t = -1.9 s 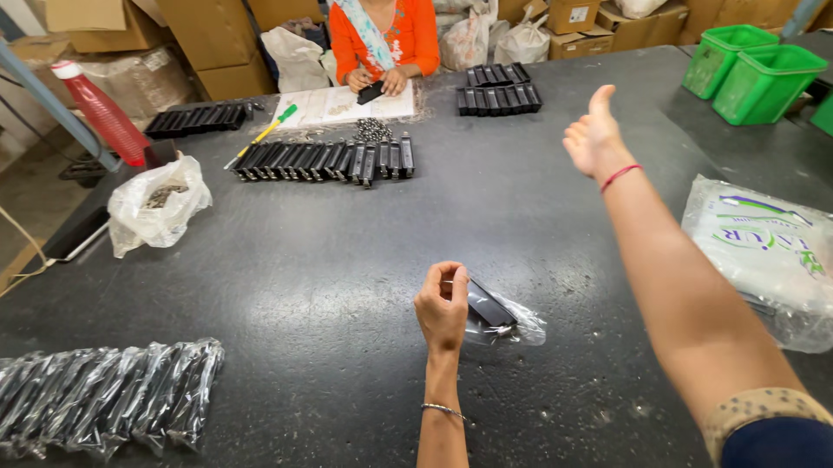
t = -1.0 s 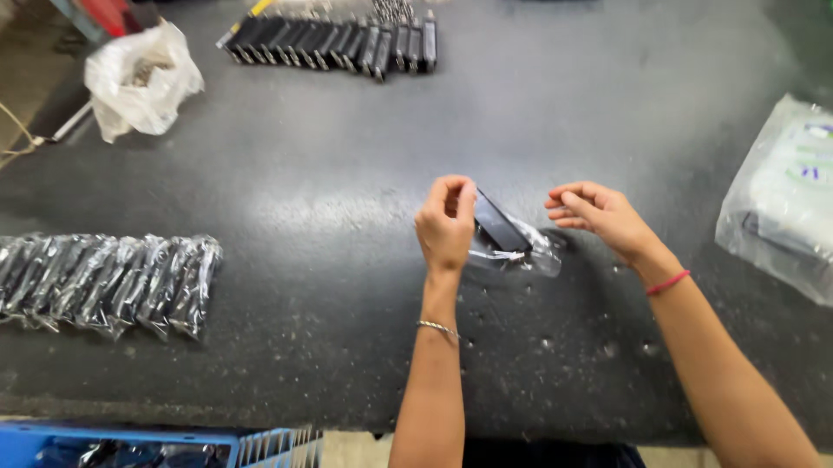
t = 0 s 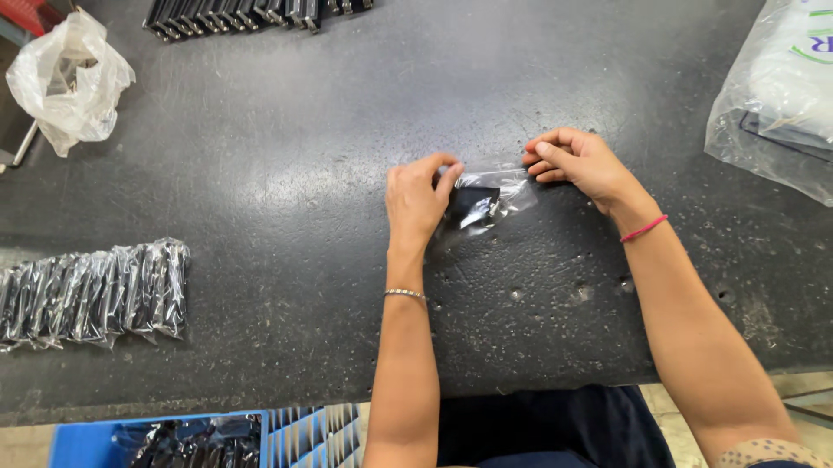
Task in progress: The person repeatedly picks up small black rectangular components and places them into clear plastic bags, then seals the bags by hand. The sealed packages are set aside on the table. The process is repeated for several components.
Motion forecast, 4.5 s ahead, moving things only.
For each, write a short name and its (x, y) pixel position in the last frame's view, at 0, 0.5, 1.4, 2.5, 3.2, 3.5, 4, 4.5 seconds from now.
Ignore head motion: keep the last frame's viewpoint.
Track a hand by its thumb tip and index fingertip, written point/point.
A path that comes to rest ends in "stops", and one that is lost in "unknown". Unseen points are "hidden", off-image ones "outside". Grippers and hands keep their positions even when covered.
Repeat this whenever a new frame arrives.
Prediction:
black rectangular component in clear plastic bag: (474, 205) (464, 227) (490, 212) (492, 186) (496, 189) (492, 201) (480, 192) (485, 187)
left hand: (460, 170)/(453, 166) (463, 162)/(441, 157) (486, 149)/(465, 146) (482, 154)/(457, 141) (494, 153)/(476, 155) (474, 155)/(464, 157) (472, 145)/(470, 126) (487, 139)/(474, 134)
right hand: (538, 143)/(527, 146) (541, 129)/(530, 132) (567, 114)/(555, 120) (533, 99)/(526, 119) (526, 112)/(525, 125) (527, 123)/(524, 133) (515, 128)/(503, 140) (503, 148)/(481, 141)

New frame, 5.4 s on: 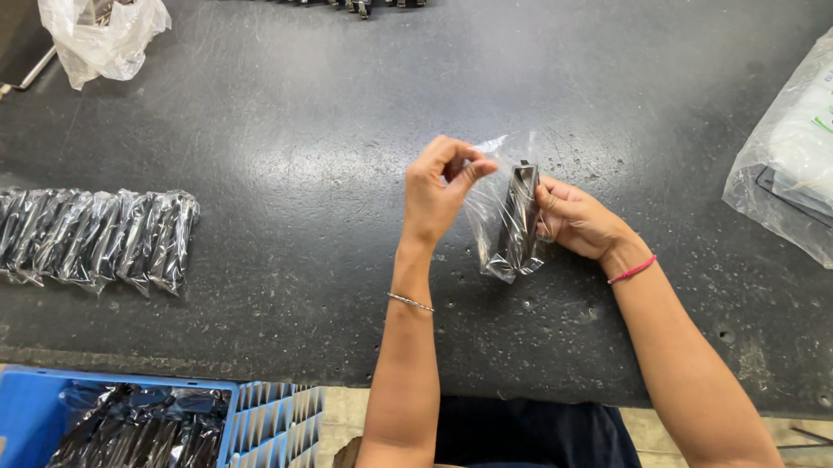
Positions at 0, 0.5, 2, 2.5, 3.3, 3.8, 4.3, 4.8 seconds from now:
black rectangular component in clear plastic bag: (517, 216) (548, 166) (496, 213) (507, 200) (491, 212) (501, 212) (503, 213) (507, 210)
left hand: (496, 168)/(485, 166) (509, 186)/(476, 150) (472, 156)/(466, 156) (500, 186)/(485, 167) (474, 160)/(458, 169) (500, 164)/(489, 167) (505, 179)/(506, 157) (519, 178)/(476, 143)
right hand: (534, 185)/(506, 181) (580, 142)/(559, 143) (519, 186)/(501, 180) (538, 170)/(519, 166) (513, 185)/(498, 181) (525, 186)/(510, 179) (528, 185)/(512, 175) (532, 188)/(514, 168)

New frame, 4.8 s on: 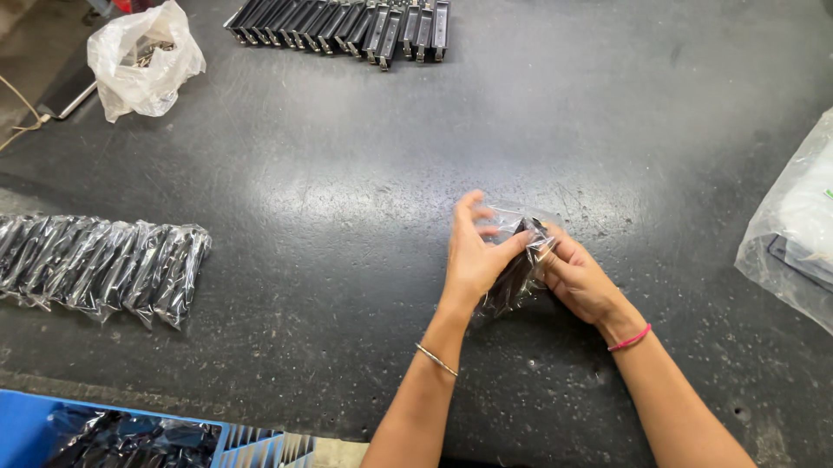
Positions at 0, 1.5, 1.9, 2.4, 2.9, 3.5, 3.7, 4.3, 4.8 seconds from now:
black rectangular component in clear plastic bag: (514, 266) (525, 260) (531, 260) (544, 264) (522, 254) (533, 263) stops
left hand: (527, 238)/(485, 200) (539, 252)/(521, 233) (539, 260)/(525, 224) (543, 256)/(549, 240) (521, 244)/(525, 227) (537, 256)/(541, 235) (535, 257)/(536, 229) (534, 254)/(529, 223) (534, 257)/(543, 216)
right hand: (540, 248)/(522, 225) (559, 245)/(550, 228) (566, 227)/(555, 217) (565, 227)/(557, 223) (570, 229)/(551, 226) (553, 237)/(544, 226) (552, 235)/(542, 225) (551, 234)/(558, 233) (556, 232)/(558, 233)

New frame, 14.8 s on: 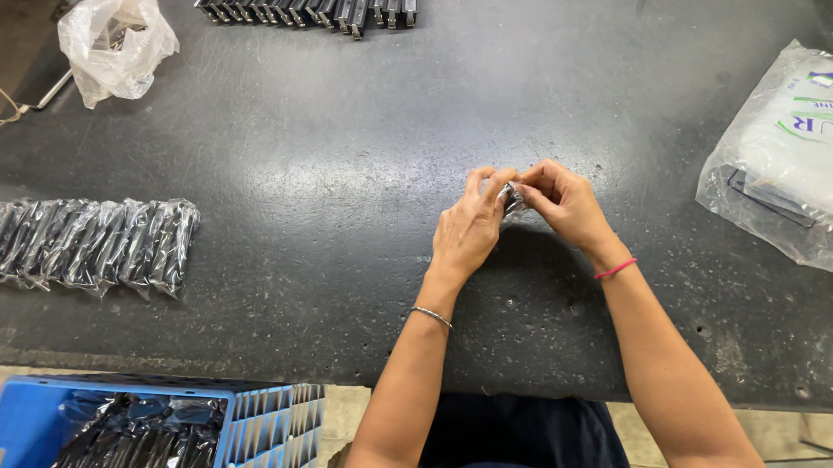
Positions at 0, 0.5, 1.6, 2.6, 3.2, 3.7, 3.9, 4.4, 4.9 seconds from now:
black rectangular component in clear plastic bag: (508, 200) (498, 199) (470, 208) (421, 163) (247, 255) (200, 262) (198, 258) (207, 253) (207, 253)
left hand: (504, 197)/(511, 173) (495, 192)/(503, 179) (454, 168)/(467, 158) (415, 133)/(402, 133) (268, 207)/(216, 181) (198, 229)/(184, 184) (193, 229)/(182, 183) (338, 167)/(304, 118) (611, 167)/(596, 130)
right hand: (521, 189)/(519, 186) (527, 188)/(510, 184) (533, 171)/(519, 159) (533, 171)/(526, 165) (526, 169)/(518, 165) (515, 163)/(508, 164) (515, 166)/(508, 166) (526, 177)/(525, 158) (591, 158)/(574, 127)

